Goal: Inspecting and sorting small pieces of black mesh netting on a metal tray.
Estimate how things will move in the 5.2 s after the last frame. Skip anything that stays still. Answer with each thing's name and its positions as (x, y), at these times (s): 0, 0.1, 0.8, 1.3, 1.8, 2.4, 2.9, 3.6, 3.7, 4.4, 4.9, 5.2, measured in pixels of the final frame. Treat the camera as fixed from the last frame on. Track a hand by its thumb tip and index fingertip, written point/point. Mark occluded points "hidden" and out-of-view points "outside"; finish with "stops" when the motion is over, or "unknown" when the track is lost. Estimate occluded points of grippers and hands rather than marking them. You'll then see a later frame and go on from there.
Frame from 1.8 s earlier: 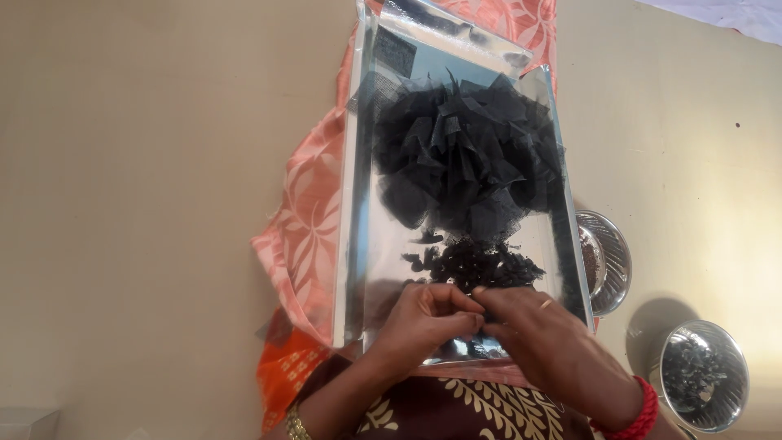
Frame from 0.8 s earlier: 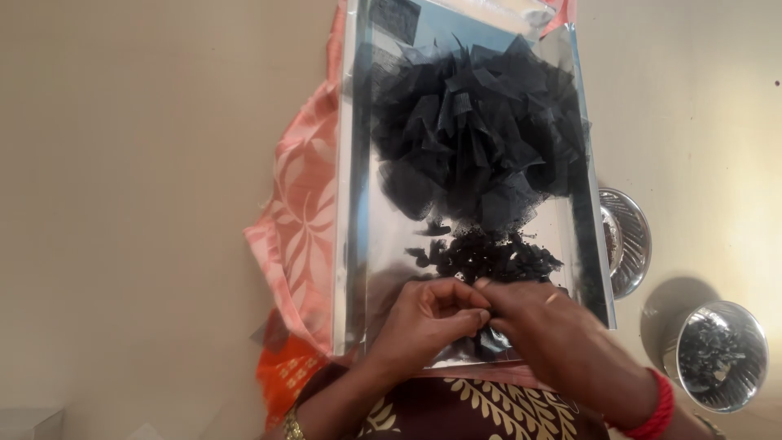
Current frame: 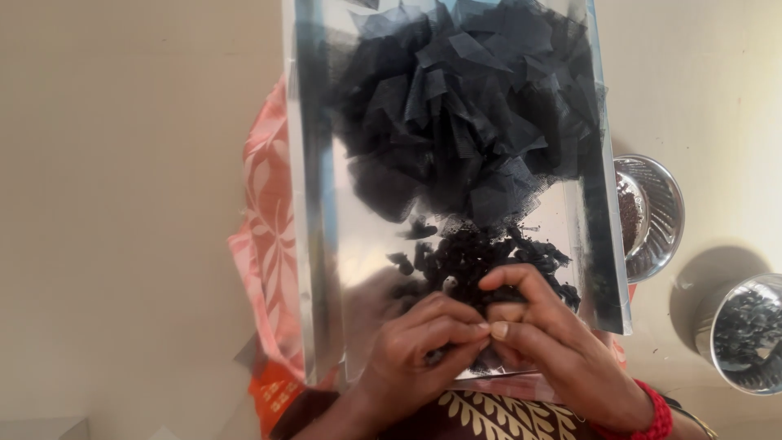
small black mesh bundle: (487, 331) (482, 329) (480, 322) (494, 340) (461, 329) hidden hidden hidden hidden hidden hidden hidden
black mesh piece: hidden hidden hidden hidden (530, 310) (499, 306) (505, 320) (466, 316) stops
left hand: (482, 346)/(478, 333) (477, 343)/(475, 329) (474, 334)/(471, 327) (494, 352)/(488, 340) (468, 329)/(465, 326) (447, 320)/(446, 312) (472, 334)/(473, 296) (461, 308)/(474, 296) (457, 303)/(471, 288) stops
right hand: (498, 329)/(486, 290) (493, 330)/(481, 293) (484, 351)/(458, 285) (505, 334)/(474, 293) (601, 285)/(603, 244) (531, 330)/(506, 296) (537, 317)/(532, 297) (588, 238)/(581, 225) (615, 226)/(586, 217) (608, 240)/(610, 229) (679, 228)/(676, 217) (509, 312)/(493, 298)

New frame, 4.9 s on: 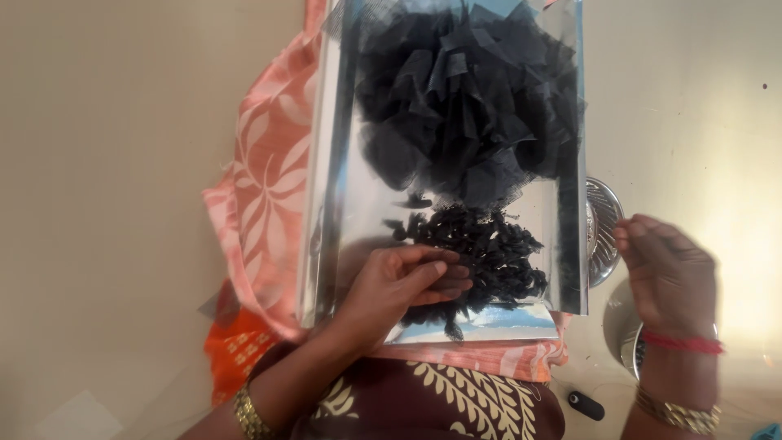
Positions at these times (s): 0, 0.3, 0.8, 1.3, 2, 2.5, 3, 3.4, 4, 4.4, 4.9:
right hand: (640, 230)/(639, 220) (493, 277)/(480, 263) (478, 276)/(458, 261) (470, 282)/(457, 260) (638, 217)/(633, 209) (492, 284)/(461, 256) (482, 297)/(446, 274) (484, 288)/(453, 265) (452, 293)/(452, 270) (465, 281)/(459, 267) (460, 283)/(457, 269)

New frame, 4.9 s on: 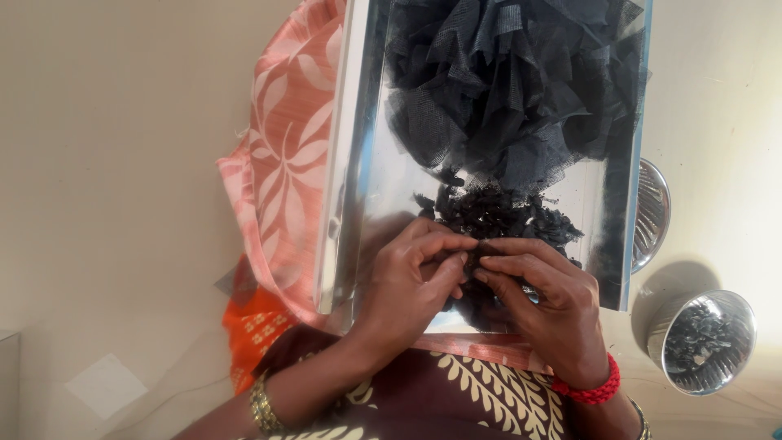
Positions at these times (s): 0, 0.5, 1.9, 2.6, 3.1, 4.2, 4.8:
black mesh piece: (474, 259) (473, 261) (490, 257) (491, 263) (484, 268) (478, 275) (484, 279)
left hand: (464, 257)/(474, 245) (463, 264)/(465, 253) (475, 259)/(489, 247) (477, 265)/(483, 251) (475, 268)/(478, 258) (474, 273)/(475, 259) (475, 280)/(477, 268)
right hand: (490, 275)/(488, 260) (487, 277)/(489, 248) (505, 267)/(500, 252) (500, 269)/(490, 255) (501, 272)/(485, 258) (490, 287)/(481, 273) (493, 296)/(492, 278)

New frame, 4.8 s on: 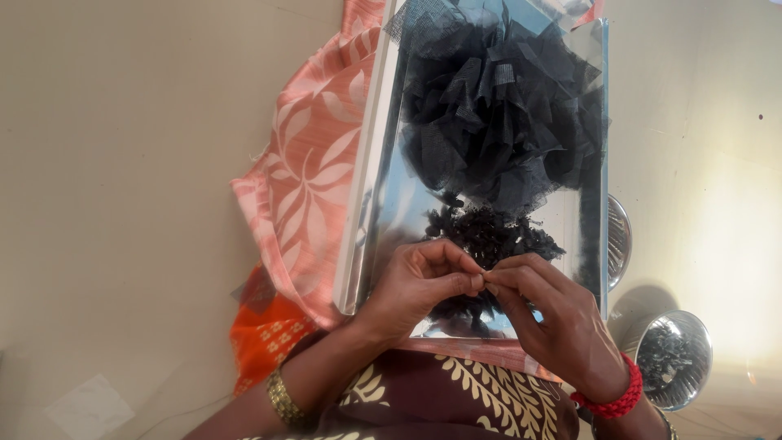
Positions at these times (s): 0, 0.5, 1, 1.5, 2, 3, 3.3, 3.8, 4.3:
black mesh piece: (483, 280) (487, 283) (479, 289) (493, 290) (475, 282) (485, 279) (475, 274) (485, 278) (463, 273)
left hand: (475, 281)/(476, 271) (481, 293)/(480, 274) (476, 292)/(474, 268) (485, 302)/(481, 286) (472, 287)/(466, 260) (485, 292)/(481, 274) (474, 279)/(467, 256) (477, 288)/(477, 277) (469, 282)/(464, 259)
right hand: (491, 294)/(490, 278) (499, 285)/(490, 277) (498, 312)/(487, 283) (502, 295)/(503, 289) (490, 305)/(496, 258) (496, 278)/(491, 256) (488, 291)/(491, 244) (495, 274)/(491, 254) (478, 304)/(470, 245)

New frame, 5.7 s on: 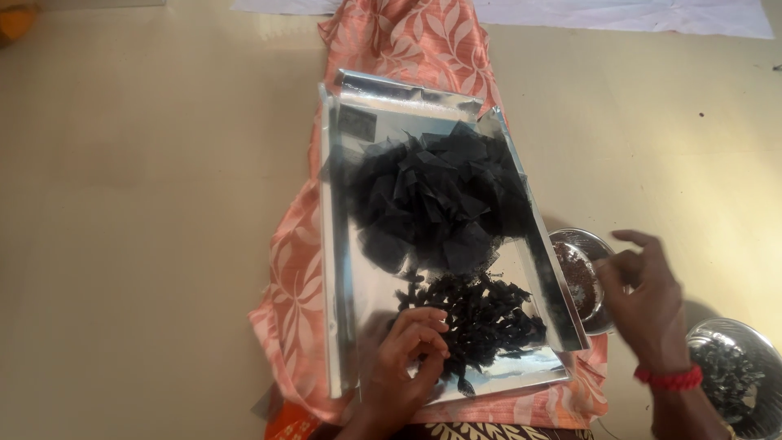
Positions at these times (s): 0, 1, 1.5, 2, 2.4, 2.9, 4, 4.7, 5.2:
rectangular metal tray: (434, 238) (427, 227) (418, 216) (405, 203) stops
black mesh piece: hidden hidden hidden hidden (454, 222) (445, 233) (449, 221) (486, 195) (489, 190)
left hand: (443, 353)/(442, 350) (453, 104)/(457, 105) (428, 93)/(428, 90) (429, 97)/(432, 94) (454, 123)/(461, 115) (450, 129)/(457, 119) (458, 136)/(465, 141) (487, 185)/(483, 190) (486, 176)/(491, 183)
right hand: (596, 269)/(607, 241) (522, 245)/(531, 210) (525, 231)/(531, 200) (458, 241)/(448, 213) (469, 224)/(468, 214) (473, 242)/(469, 225) (475, 243)/(464, 233) (544, 194)/(539, 191) (544, 287)/(544, 267)

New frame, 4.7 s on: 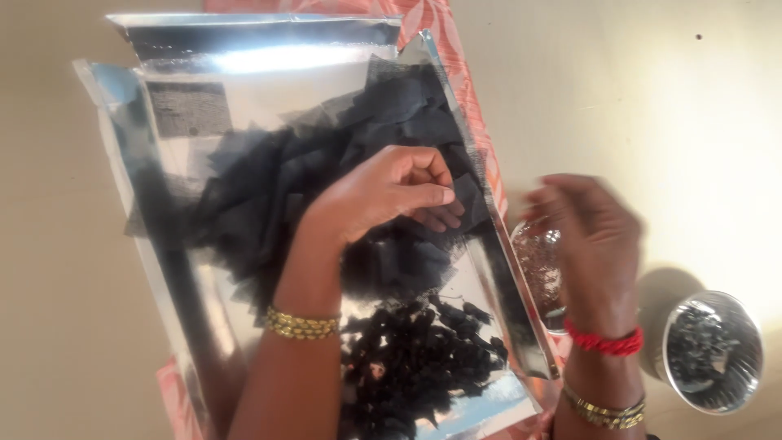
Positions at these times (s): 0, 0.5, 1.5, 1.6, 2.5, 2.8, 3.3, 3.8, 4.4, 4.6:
black mesh piece: (450, 205) (454, 199) (458, 196) (460, 195) (461, 227) (444, 277) (436, 304) (438, 350) stops
left hand: (450, 192)/(446, 197) (449, 181)/(457, 186) (445, 183)/(456, 190) (446, 181)/(456, 189) (447, 207)/(459, 212) (433, 259)/(447, 263) (419, 292)/(436, 292) (426, 336)/(445, 327) (428, 345)/(450, 325) (429, 346)/(449, 327)
right hand: (533, 198)/(525, 192) (529, 282)/(530, 258) (563, 253)/(558, 239) (556, 290)/(544, 271) (518, 290)/(513, 281) (529, 282)/(523, 271) (556, 285)/(550, 273) (465, 356)/(449, 341) (466, 356)/(445, 342) (459, 357)/(443, 342)

